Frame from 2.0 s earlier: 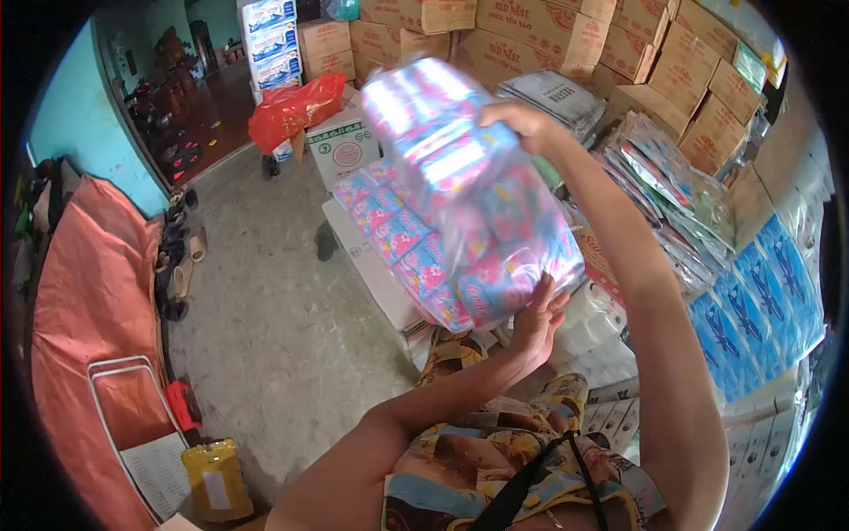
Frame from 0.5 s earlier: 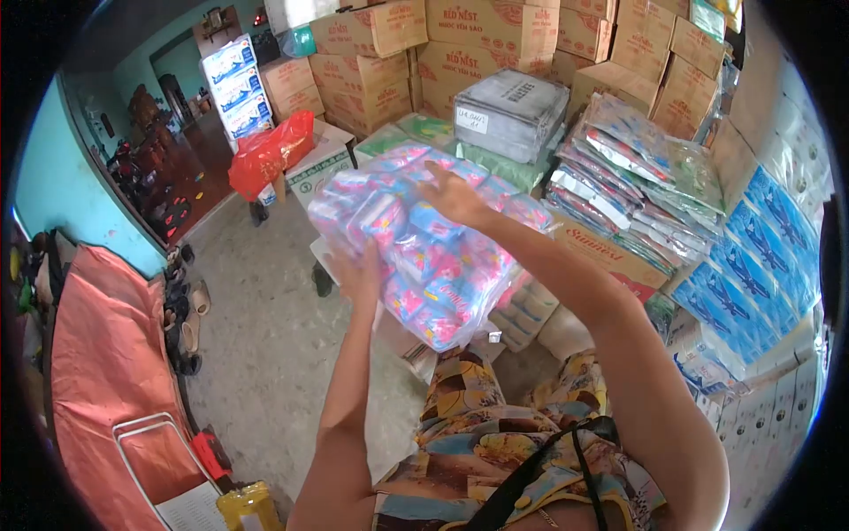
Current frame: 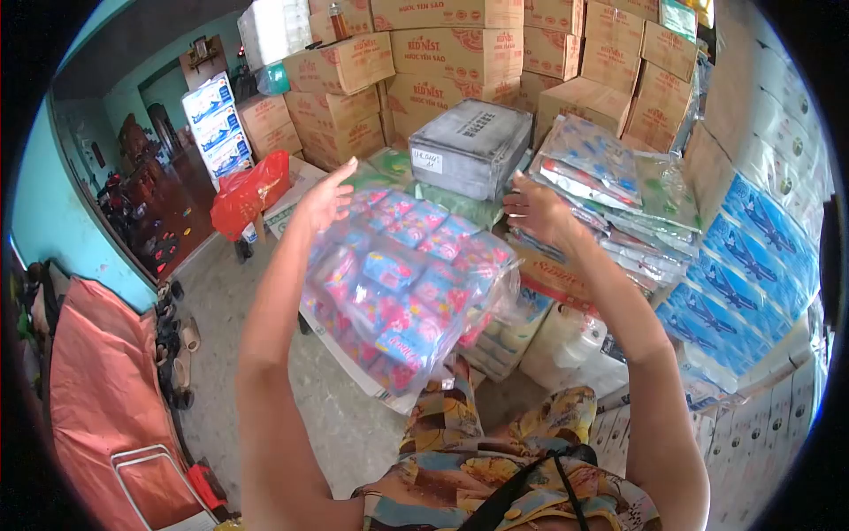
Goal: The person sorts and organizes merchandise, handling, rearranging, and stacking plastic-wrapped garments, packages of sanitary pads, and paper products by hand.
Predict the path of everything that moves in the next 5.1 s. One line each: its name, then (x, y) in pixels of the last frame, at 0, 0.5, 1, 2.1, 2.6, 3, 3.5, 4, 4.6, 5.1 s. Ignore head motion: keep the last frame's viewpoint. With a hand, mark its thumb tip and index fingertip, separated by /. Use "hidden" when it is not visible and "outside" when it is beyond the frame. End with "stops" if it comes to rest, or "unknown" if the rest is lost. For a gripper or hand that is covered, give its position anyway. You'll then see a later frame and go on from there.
gray box with Chinese lettering: (471, 149) (471, 141) (469, 144) (463, 110) (685, 285) (757, 366) (727, 409) (713, 414) stops
left hand: (352, 160)/(351, 173) (404, 125)/(388, 140) (417, 127)/(410, 148) (332, 114)/(345, 112) (490, 142)/(521, 140) (729, 318)/(727, 298) (709, 372)/(699, 371) (669, 414)/(689, 393) (652, 428)/(677, 406) (652, 425)/(678, 403)
right hand: (517, 174)/(510, 187) (497, 156)/(502, 166) (493, 163)/(497, 177) (546, 146)/(535, 147) (778, 334)/(758, 296) (755, 413)/(748, 401) (714, 451)/(707, 442) (699, 447)/(691, 454) (698, 449)/(692, 455) (679, 415)/(692, 410)

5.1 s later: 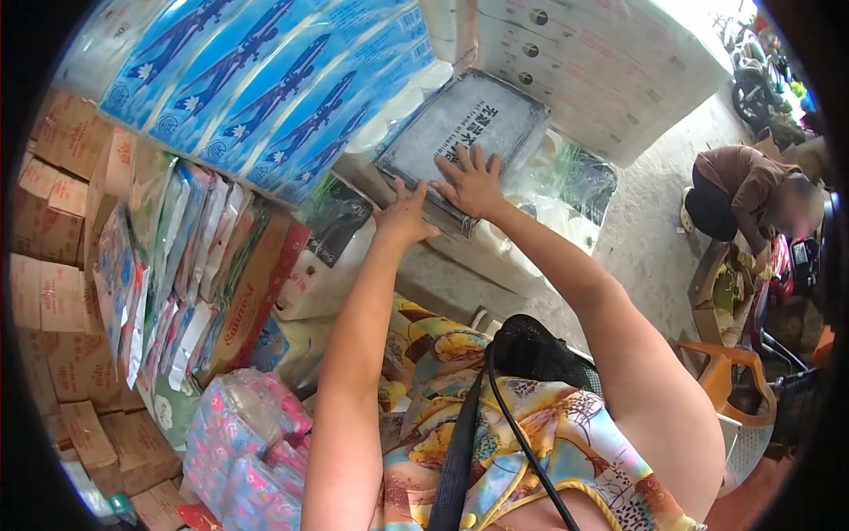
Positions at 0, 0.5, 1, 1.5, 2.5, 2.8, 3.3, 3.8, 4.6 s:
green Kozoo diaper pack: (172, 405) (172, 405) (172, 405) (172, 405) (156, 414) (156, 415) (153, 438) (163, 469) (178, 460)
left hand: (435, 234)/(422, 181) (357, 305)/(325, 247) (199, 412)/(151, 383) (185, 435)/(171, 432) (182, 436)/(184, 436) (185, 437)/(190, 432) (211, 435)/(200, 426) (180, 442)/(174, 430) (185, 477)/(172, 459)
right hand: (439, 185)/(442, 159) (443, 181)/(444, 156) (443, 181)/(445, 157) (381, 178)/(377, 160) (192, 398)/(193, 383) (185, 390)/(185, 385) (126, 420)/(125, 419) (120, 467)/(121, 466) (137, 408)/(149, 426)

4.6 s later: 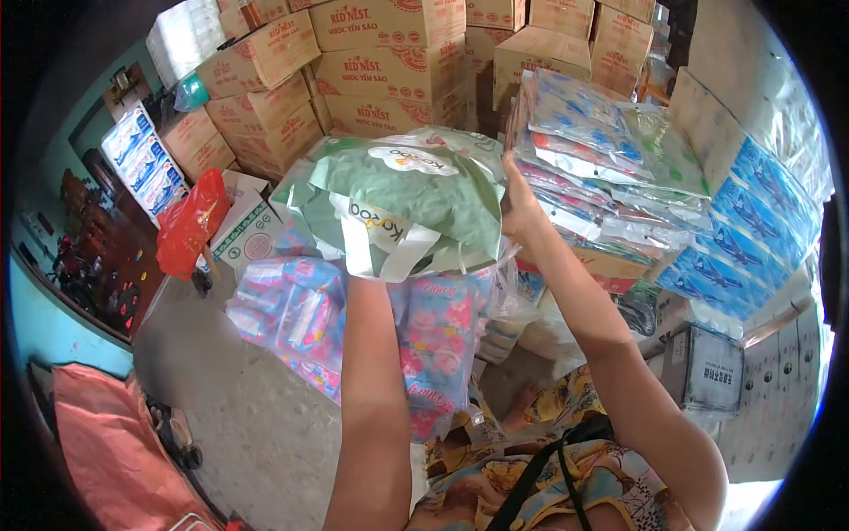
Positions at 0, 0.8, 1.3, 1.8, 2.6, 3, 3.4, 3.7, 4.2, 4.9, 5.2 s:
green Kozoo diaper pack: (395, 196) (391, 178) (504, 189) (787, 378) (759, 440) (733, 455) (708, 465) (705, 466) (704, 460) stops
left hand: (344, 200)/(366, 180) (328, 212)/(368, 194) (319, 72)/(364, 49) unknown
right hand: (501, 152)/(462, 162) (441, 162)/(439, 116) (681, 290)/(676, 214) (772, 390)/(786, 365) (743, 467)/(752, 457) (722, 485)/(729, 477) (693, 495)/(698, 489) (689, 494)/(693, 490) (686, 490)/(693, 487) (704, 489)/(704, 496) (728, 454)/(733, 462)

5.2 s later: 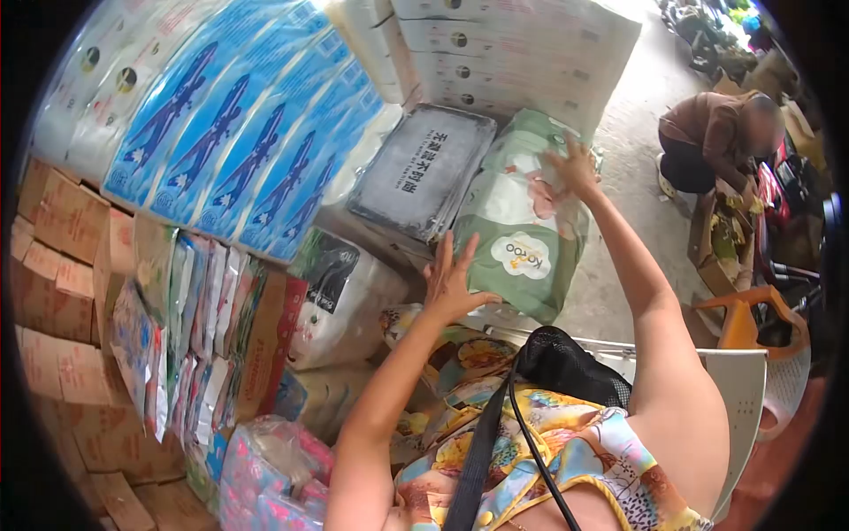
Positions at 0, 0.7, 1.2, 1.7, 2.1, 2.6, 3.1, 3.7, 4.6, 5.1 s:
gray box with Chinese lettering: (423, 173) (419, 168) (420, 171) (387, 234) stops
stack of wrapped garments with blue circles: (135, 339) (135, 339) (135, 339) (135, 339) (135, 339) (135, 339) (135, 339) (135, 339) (135, 339) (135, 356)
left hand: (491, 298)/(470, 233) (385, 207)/(349, 187) (388, 222)/(349, 204) (401, 261)/(368, 253) (327, 353)/(308, 343) (357, 511)/(347, 486) outside outside (212, 486)/(210, 473) (226, 477)/(232, 467)
right hand: (547, 155)/(566, 138) (527, 166)/(545, 142) unknown

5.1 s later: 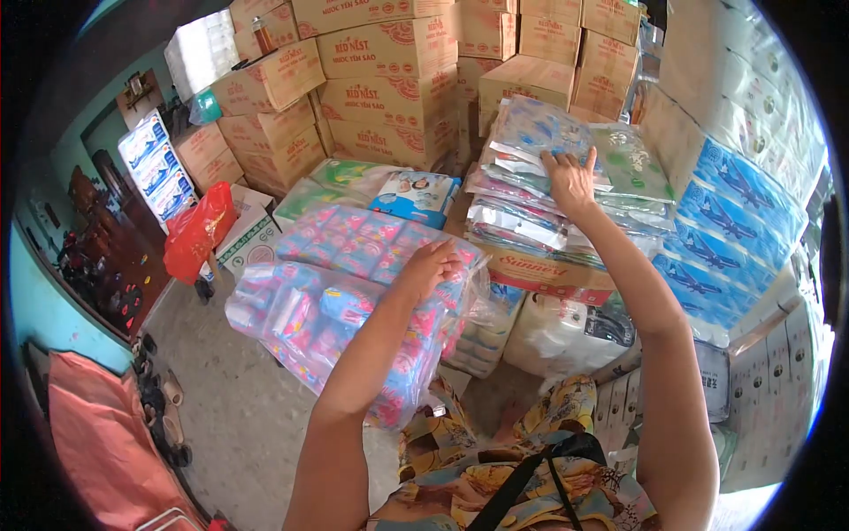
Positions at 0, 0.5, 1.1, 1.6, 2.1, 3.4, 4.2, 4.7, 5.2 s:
stack of wrapped garments with blue circles: (544, 139) (523, 170) (495, 234) (498, 238) (501, 244) (707, 369) (713, 372) (708, 373) (702, 368)
left hand: (451, 241)/(453, 247) (422, 223)/(458, 243) (445, 234)/(465, 235) (459, 251)/(464, 237) (460, 260)/(468, 250) (652, 335)/(651, 319) (681, 379)/(669, 354) (662, 386)/(645, 372) (644, 357)/(633, 349)
right hand: (561, 173)/(548, 155) (553, 223)/(531, 200) (505, 329)/(487, 308) (563, 249)/(577, 227) (546, 234)/(533, 241) (712, 388)/(712, 382) (708, 377)/(706, 379) (709, 382)/(706, 384) (719, 377)/(727, 379)

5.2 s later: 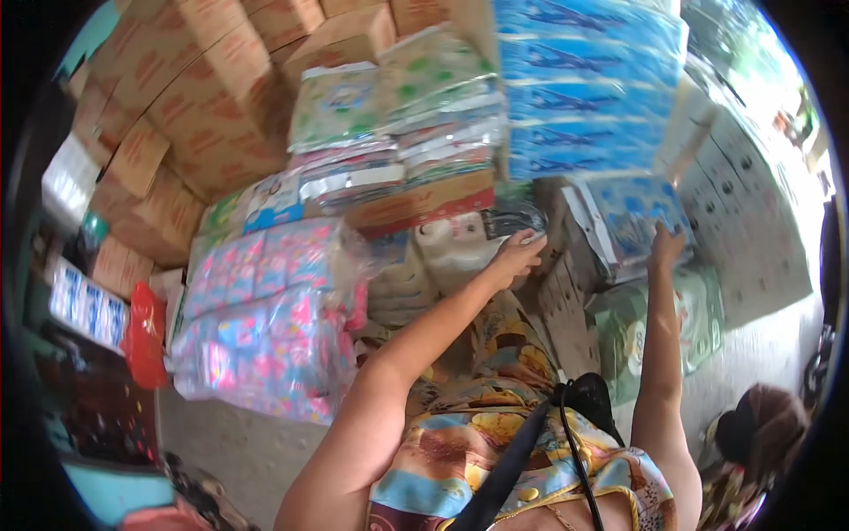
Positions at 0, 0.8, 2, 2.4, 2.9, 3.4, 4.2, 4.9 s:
stack of wrapped garments with green dots: (435, 73) (435, 73) (434, 100) (460, 144) (458, 169) (595, 201) (644, 199) (639, 199)
left hand: (542, 238)/(533, 234) (424, 156)/(431, 162) (375, 141)/(429, 139) (420, 141)/(439, 145) (422, 175)/(431, 169) (549, 187)/(555, 171) (611, 217)/(590, 213) (558, 215)/(549, 219)
right hand: (656, 220)/(669, 218) (464, 121)/(426, 91) (479, 142)/(458, 120) (513, 226)/(492, 188) (507, 144)/(497, 152) (615, 239)/(610, 217) (653, 206)/(653, 206) (662, 222)/(677, 218)

